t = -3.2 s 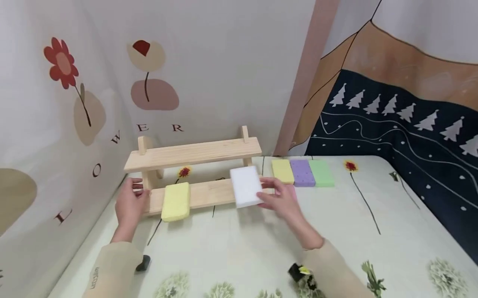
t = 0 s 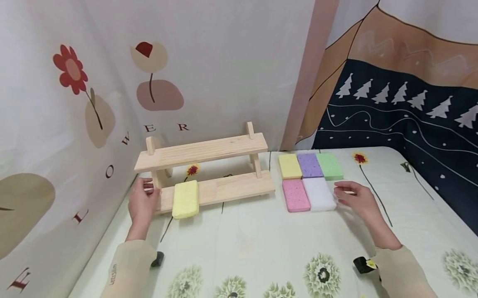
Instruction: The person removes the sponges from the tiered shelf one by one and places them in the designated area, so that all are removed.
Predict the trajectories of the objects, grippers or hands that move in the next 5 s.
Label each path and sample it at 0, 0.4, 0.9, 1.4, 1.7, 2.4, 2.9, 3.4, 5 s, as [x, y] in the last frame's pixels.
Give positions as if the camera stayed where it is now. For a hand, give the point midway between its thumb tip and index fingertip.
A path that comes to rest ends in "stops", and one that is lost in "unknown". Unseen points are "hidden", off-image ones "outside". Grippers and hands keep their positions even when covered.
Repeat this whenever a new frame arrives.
yellow sponge: [186, 199] [186, 199] [186, 199] [186, 199] [186, 199] [186, 200] [193, 198] [215, 189] [318, 174]
right hand: [329, 188] [323, 185] [288, 183] [234, 191] [208, 196] [189, 199] [197, 201] [221, 193] [325, 180]

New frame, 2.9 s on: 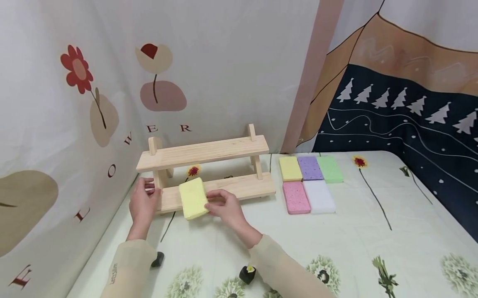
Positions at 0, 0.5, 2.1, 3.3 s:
yellow sponge: [193, 199] [216, 190] [318, 176] hidden
right hand: [199, 201] [223, 194] [326, 183] unknown

